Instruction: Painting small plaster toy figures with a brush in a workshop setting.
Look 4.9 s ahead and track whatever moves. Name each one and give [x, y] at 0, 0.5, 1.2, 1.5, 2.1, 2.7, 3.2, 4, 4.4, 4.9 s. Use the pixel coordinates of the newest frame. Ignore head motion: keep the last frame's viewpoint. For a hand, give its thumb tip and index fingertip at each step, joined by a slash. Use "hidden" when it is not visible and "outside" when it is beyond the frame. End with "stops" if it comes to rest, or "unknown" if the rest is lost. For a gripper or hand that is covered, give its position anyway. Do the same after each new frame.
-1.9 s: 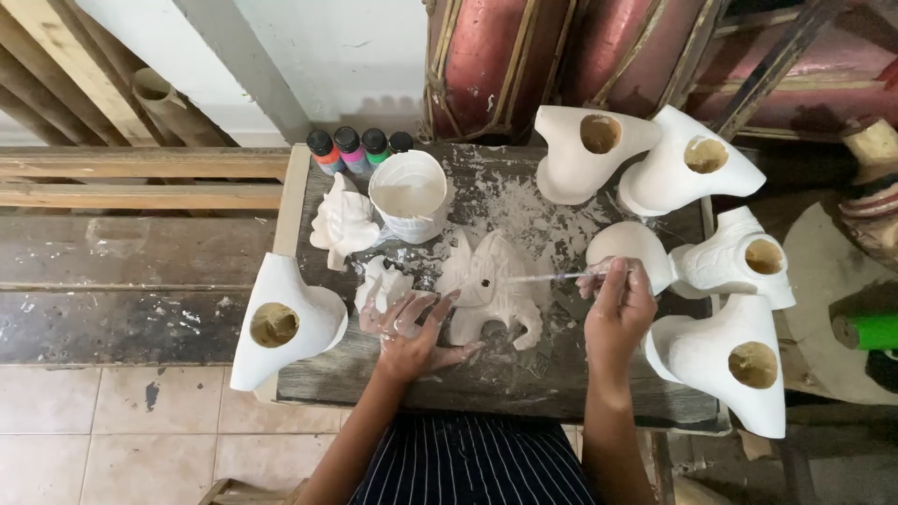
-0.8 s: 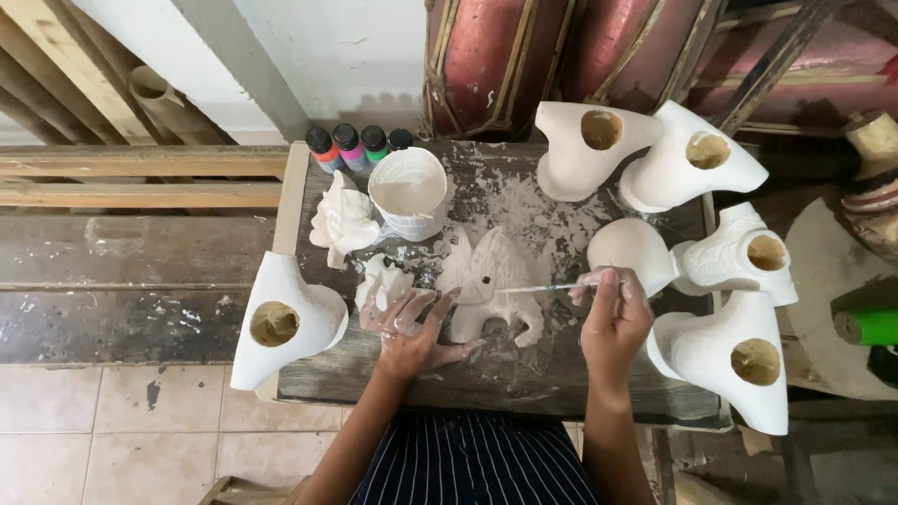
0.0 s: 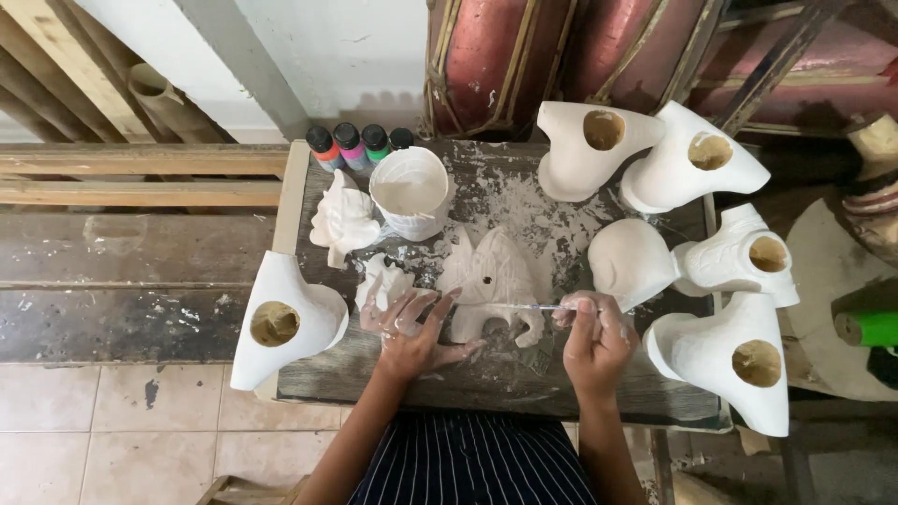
thin paintbrush: [530, 307] [544, 317] [557, 294] [562, 302] [570, 293] [556, 279] [563, 285] [559, 279] [563, 260] [560, 252]
right hand: [590, 296]/[565, 307] [595, 295]/[570, 316] [628, 290]/[596, 300] [631, 283]/[600, 298] [642, 275]/[610, 289] [627, 270]/[595, 282] [625, 267]/[595, 282] [621, 252]/[591, 272] [624, 239]/[593, 258] [616, 226]/[586, 249]

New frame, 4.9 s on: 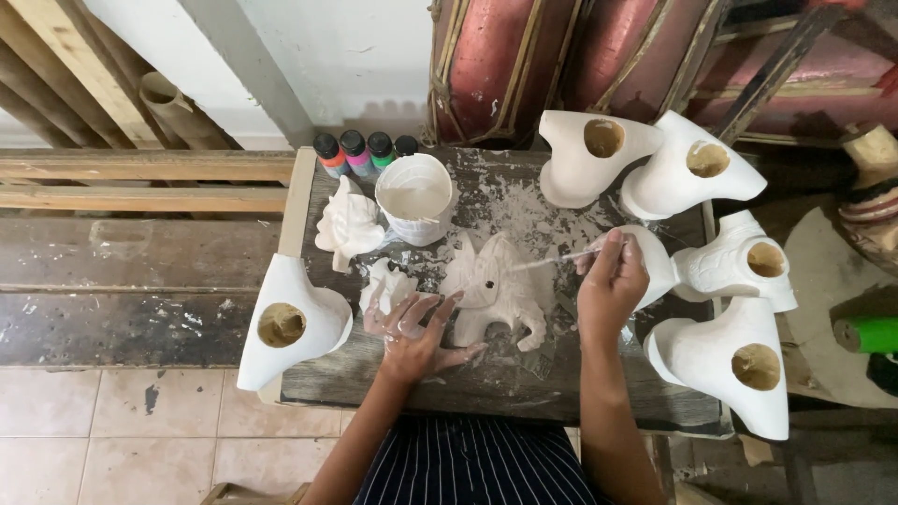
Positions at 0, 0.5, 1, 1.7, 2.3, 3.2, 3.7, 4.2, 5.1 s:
thin paintbrush: [561, 258] [567, 270] [570, 272] [480, 181] [431, 189] stops
carved plaster head with curled crest: [497, 289] [497, 289] [497, 289] [497, 289] [497, 289] [499, 288] [513, 286] [537, 286] [557, 308]
left hand: [481, 338]/[457, 293] [482, 339]/[457, 294] [481, 339]/[458, 293] [480, 345]/[456, 298] [475, 360]/[453, 319] [457, 346]/[446, 322] [466, 356]/[445, 320] [426, 360]/[414, 300] [464, 360]/[426, 314]
right hand: [616, 232]/[586, 255] [628, 232]/[598, 255] [639, 237]/[608, 261] [542, 160]/[520, 170] [543, 226]/[528, 218] [554, 251]/[529, 232] [578, 245]/[565, 216] [602, 251]/[582, 220] [628, 290]/[615, 226]

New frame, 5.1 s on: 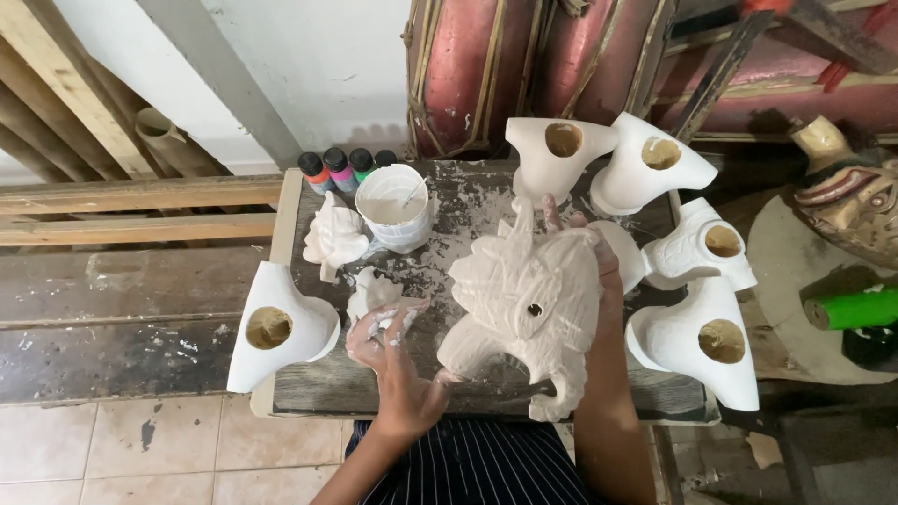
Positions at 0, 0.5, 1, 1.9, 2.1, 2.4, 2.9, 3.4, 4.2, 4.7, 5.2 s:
carved plaster head with curled crest: [525, 297] [515, 296] [498, 288] [475, 275] [474, 272] [485, 271] [483, 275] [476, 271] [465, 264] stops
left hand: [444, 356]/[404, 312] [459, 367]/[404, 313] [457, 351]/[410, 311] [435, 322]/[423, 293] [446, 325]/[425, 285] [461, 331]/[425, 288] [469, 320]/[431, 287] [472, 325]/[451, 295] [482, 322]/[462, 292] [505, 307]/[492, 284] [491, 296]/[494, 287]
right hand: [584, 273]/[569, 216] [566, 271]/[552, 218] [532, 253]/[532, 218] [481, 216]/[494, 209] [487, 208]/[494, 210] [491, 197]/[501, 204] [497, 200]/[517, 209] [462, 206]/[490, 212] [521, 263]/[512, 270] [490, 277]/[457, 262] [472, 276]/[454, 256]

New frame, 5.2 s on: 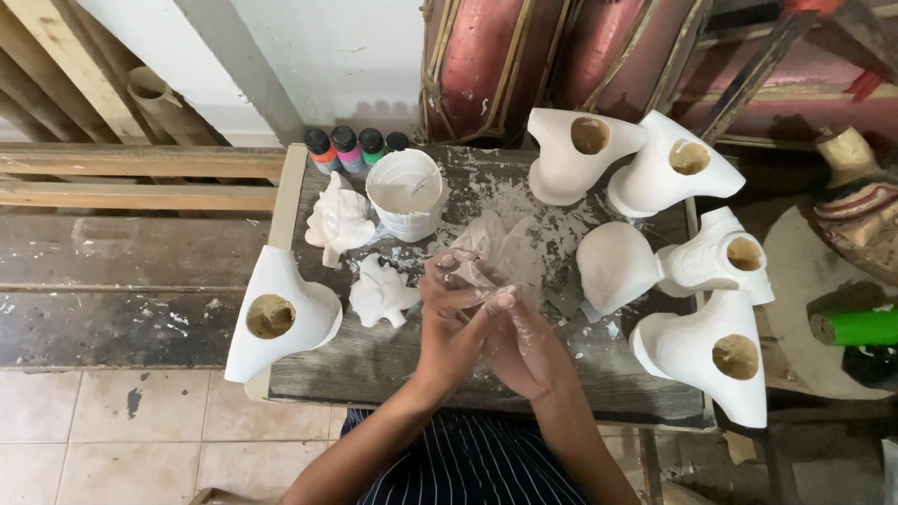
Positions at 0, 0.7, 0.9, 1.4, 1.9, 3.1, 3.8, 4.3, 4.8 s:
thin paintbrush: [420, 185] [420, 185] [420, 185] [424, 170] [524, 235] [509, 254] [509, 265] [509, 268] [513, 260]
left hand: [507, 298]/[511, 288] [481, 298]/[463, 286] [475, 302]/[454, 313] [462, 341]/[461, 325] [431, 339]/[441, 306] [427, 342]/[435, 337] [427, 340]/[435, 336] [425, 335]/[435, 334] [430, 333]/[439, 330]
right hand: [492, 278]/[469, 252] [462, 234]/[474, 192] [437, 186]/[441, 149] [431, 158]/[428, 154] [571, 226]/[567, 226] [561, 246]/[545, 252] stops

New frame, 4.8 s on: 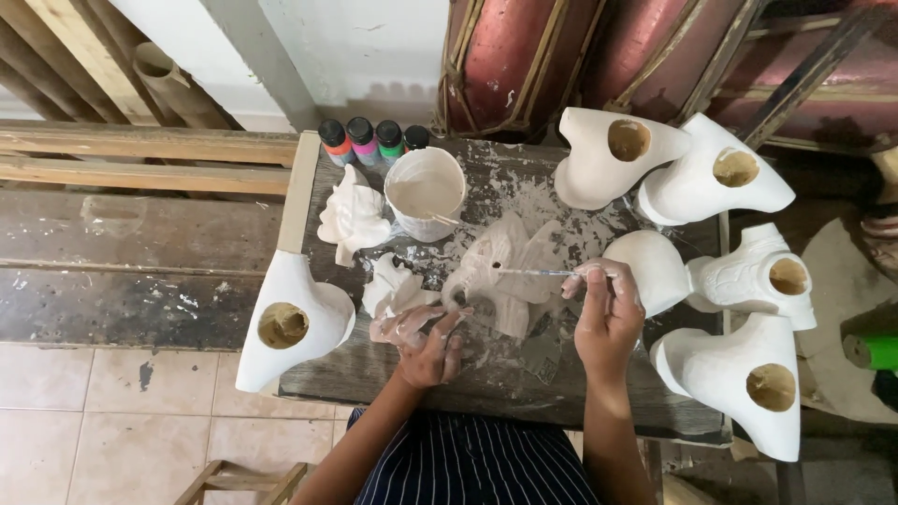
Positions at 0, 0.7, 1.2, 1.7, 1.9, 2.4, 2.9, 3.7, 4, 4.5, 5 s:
thin paintbrush: [544, 272] [560, 262] [561, 256] [564, 254] [562, 248] [558, 249] [539, 243] [531, 224] [482, 182] [428, 193] [541, 208]
left hand: [448, 338]/[459, 337] [453, 343]/[458, 345] [448, 342]/[456, 340] [459, 348]/[458, 335] [461, 346]/[460, 333] [464, 343]/[463, 330] [469, 341]/[466, 329] [471, 335]/[467, 324] stops
right hand: [599, 269]/[576, 273] [625, 266]/[603, 270] [627, 258]/[604, 262] [628, 251]/[605, 258] [628, 245]/[606, 252] [616, 237]/[595, 251] [590, 227]/[570, 238] [591, 208]/[568, 219] [526, 166]/[510, 175] [432, 195]/[429, 186] [621, 192]/[596, 200]

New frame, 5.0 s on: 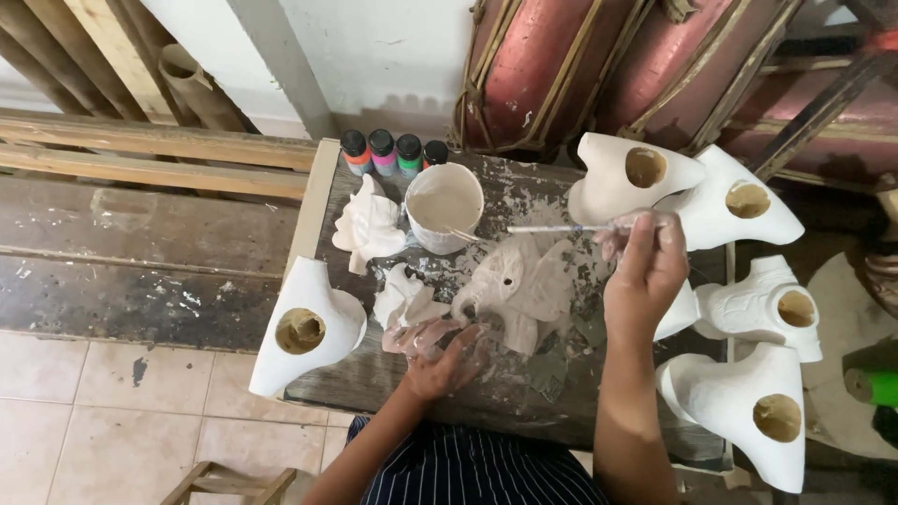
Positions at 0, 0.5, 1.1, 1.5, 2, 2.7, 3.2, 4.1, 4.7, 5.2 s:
thin paintbrush: [564, 229] [545, 261] [545, 258] [542, 246] [540, 241] [552, 246] [549, 250] [553, 260] [543, 273] [547, 270]
right hand: [643, 217]/[618, 223] [598, 239]/[577, 259] [597, 238]/[577, 254] [587, 227]/[571, 243] [584, 220]/[567, 237] [602, 222]/[582, 235] [597, 221]/[577, 240] [591, 237]/[573, 258] [581, 252]/[563, 270] [586, 258]/[567, 269]

